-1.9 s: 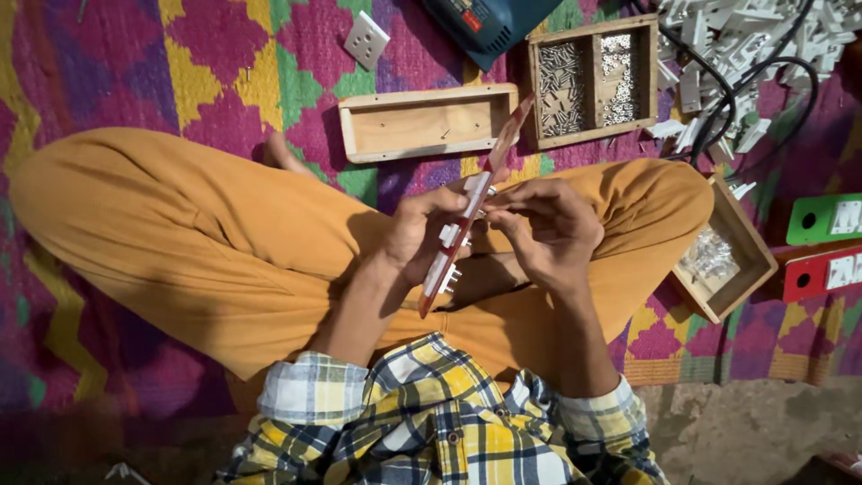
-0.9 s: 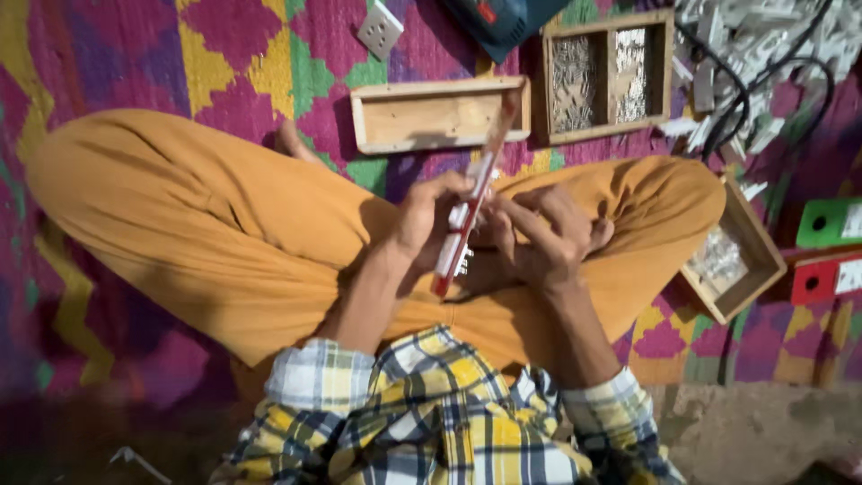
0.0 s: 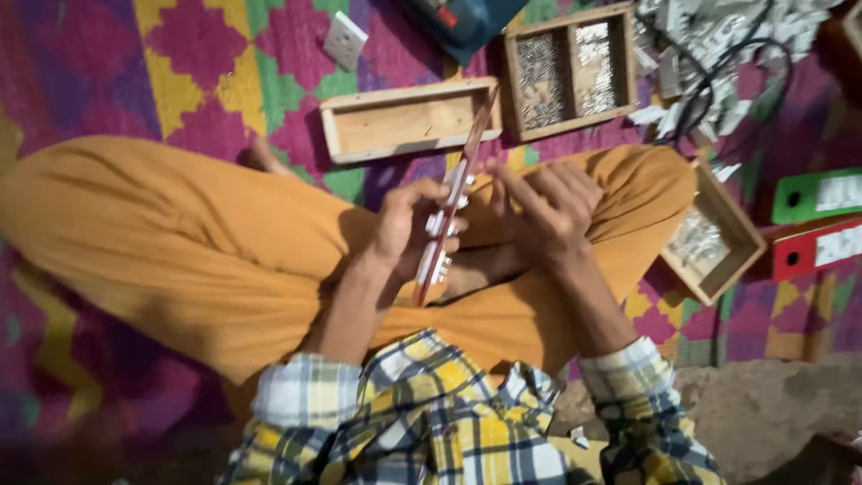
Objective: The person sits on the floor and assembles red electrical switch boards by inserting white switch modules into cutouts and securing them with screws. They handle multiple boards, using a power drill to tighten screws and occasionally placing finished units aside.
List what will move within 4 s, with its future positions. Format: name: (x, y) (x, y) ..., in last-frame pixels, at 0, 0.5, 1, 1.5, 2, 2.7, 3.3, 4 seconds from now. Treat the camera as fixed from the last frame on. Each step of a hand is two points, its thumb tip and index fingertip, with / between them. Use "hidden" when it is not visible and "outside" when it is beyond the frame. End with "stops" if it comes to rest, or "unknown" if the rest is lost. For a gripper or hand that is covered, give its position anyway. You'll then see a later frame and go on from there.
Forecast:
red faceplate with three white modules: (454, 199) (459, 194) (439, 142) (445, 113) (452, 131) (454, 156) (459, 166) (458, 163)
left hand: (447, 188)/(472, 194) (459, 202)/(451, 150) (458, 197)/(425, 139) (471, 177)/(435, 131) (484, 185)/(443, 132) (431, 181)/(462, 159) stops
right hand: (493, 195)/(488, 186) (603, 103)/(620, 74) (536, 144)/(538, 132) (498, 180)/(500, 168) (523, 158)/(527, 146) (611, 74)/(615, 68) (472, 192)/(468, 188) (483, 197)/(479, 181)

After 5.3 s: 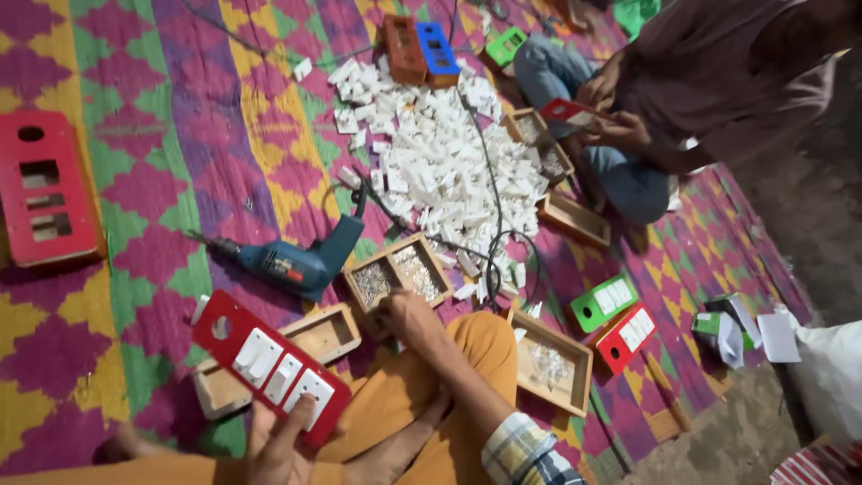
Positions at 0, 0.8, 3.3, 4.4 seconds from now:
red faceplate with three white modules: (269, 368) (226, 345) hidden hidden
left hand: (311, 396)/(285, 354) (302, 389)/(249, 371) unknown
right hand: (384, 310)/(378, 312) (325, 383)/(320, 371) (763, 123)/(735, 122) (331, 376)/(335, 374)

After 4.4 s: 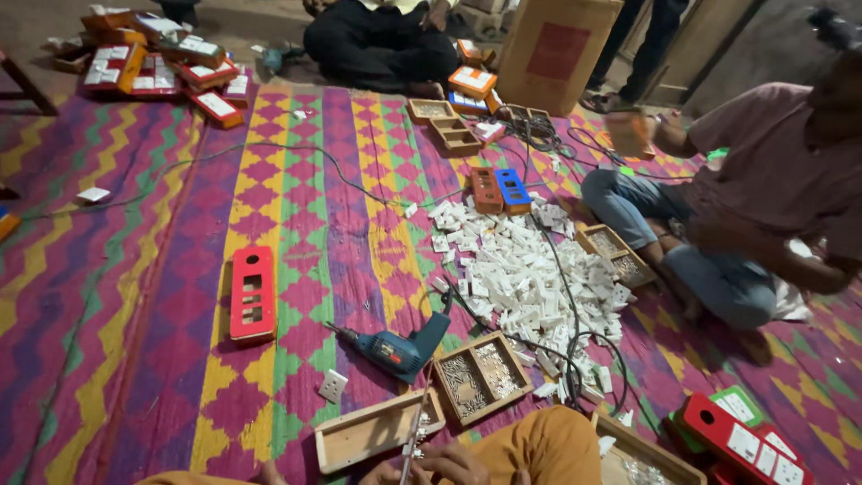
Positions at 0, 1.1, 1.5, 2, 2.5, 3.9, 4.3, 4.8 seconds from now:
red faceplate with three white modules: hidden (350, 427) (393, 436) (394, 436) (394, 434) (388, 409) (383, 425) (316, 391)
right hand: (418, 462)/(422, 462) (424, 460)/(424, 455) (407, 484)/(406, 465) outside/(402, 470) (403, 481)/(399, 464) (472, 419)/(468, 428) (487, 404)/(480, 416) (409, 433)/(405, 439)

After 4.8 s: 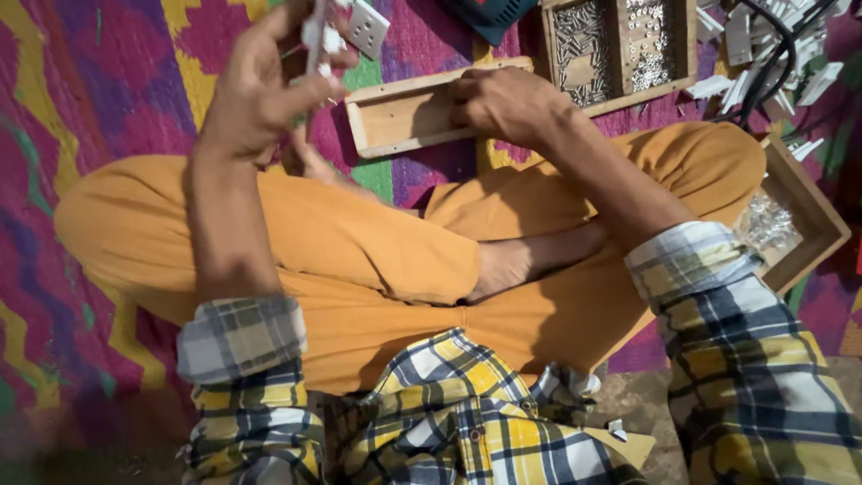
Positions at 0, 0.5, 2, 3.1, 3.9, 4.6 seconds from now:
red faceplate with three white modules: (317, 38) (447, 105) (187, 106) stops
long shallow wooden box: (438, 108) hidden hidden hidden (201, 138) (201, 138)
long wooden box with orange sides: hidden hidden outside (454, 144) (454, 165) (454, 165)
left hand: (341, 88)/(337, 2) (403, 150)/(415, 58) outside (296, 69)/(295, 25) (361, 84)/(356, 39) (351, 87)/(362, 48)
right hand: (479, 108)/(472, 113) (621, 70)/(637, 34) (616, 45)/outside (546, 123)/(536, 105) outside outside

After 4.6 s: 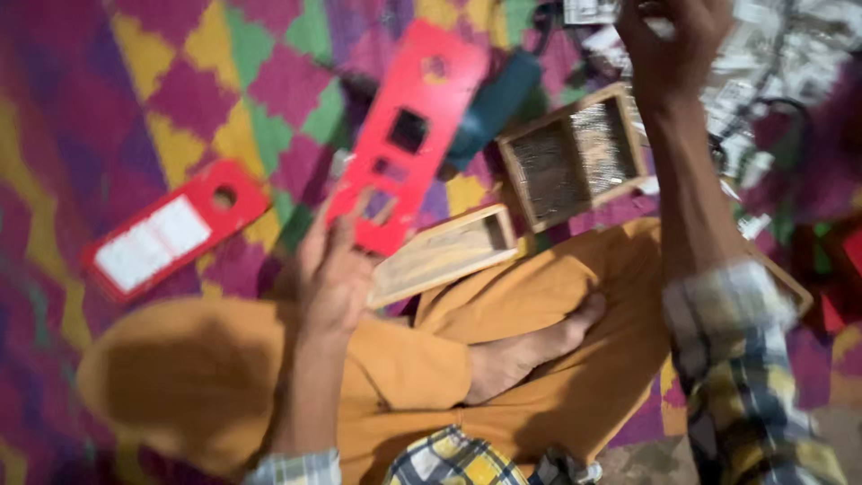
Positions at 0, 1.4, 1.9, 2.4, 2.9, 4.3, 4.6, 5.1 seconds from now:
red faceplate with cutouts: (407, 135) (463, 210) (456, 204) (446, 205) (477, 219) (361, 246) (349, 315) (376, 338)
white socket module: hidden (453, 242) (418, 238) (409, 238) (429, 244) (394, 265) (408, 289) (422, 299)
left hand: (339, 219)/(347, 182) (405, 253)/(420, 217) (410, 242)/(407, 213) (401, 239)/(401, 210) (423, 244)/(426, 219) (379, 229)/(399, 229) (403, 257)/(424, 251) (423, 266)/(436, 259)
right hand: (632, 5)/outside (466, 250)/(465, 235) (528, 200)/(529, 193) (521, 207)/(526, 190) (438, 237)/(442, 231) (598, 140)/(599, 137) (453, 276)/(450, 268) (444, 284)/(443, 278)

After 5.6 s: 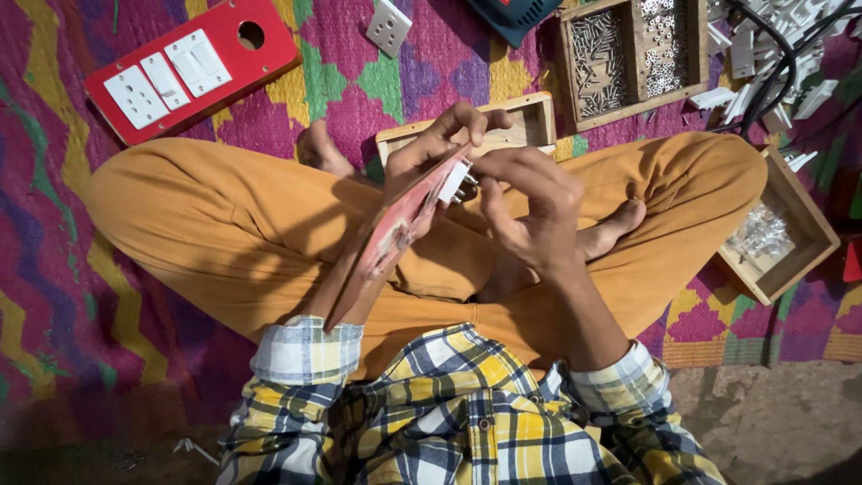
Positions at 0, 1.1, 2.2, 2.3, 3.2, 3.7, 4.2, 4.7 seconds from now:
red faceplate with cutouts: (400, 226) (316, 26) (441, 18) (451, 14) (517, 93) (523, 93) (527, 93) (512, 94)
long wooden box with orange sides: (466, 136) (471, 145) (376, 158) stops
white socket module: (454, 181) (399, 118) (476, 126) (475, 126) (496, 182) (504, 178) (505, 173) (497, 170)
left hand: (463, 180)/(474, 178) (366, 97)/(402, 87) (463, 106)/(444, 51) (468, 109)/(453, 54) (483, 143)/(484, 123) (490, 143)/(489, 124) (490, 143)/(494, 125) (483, 137)/(488, 125)

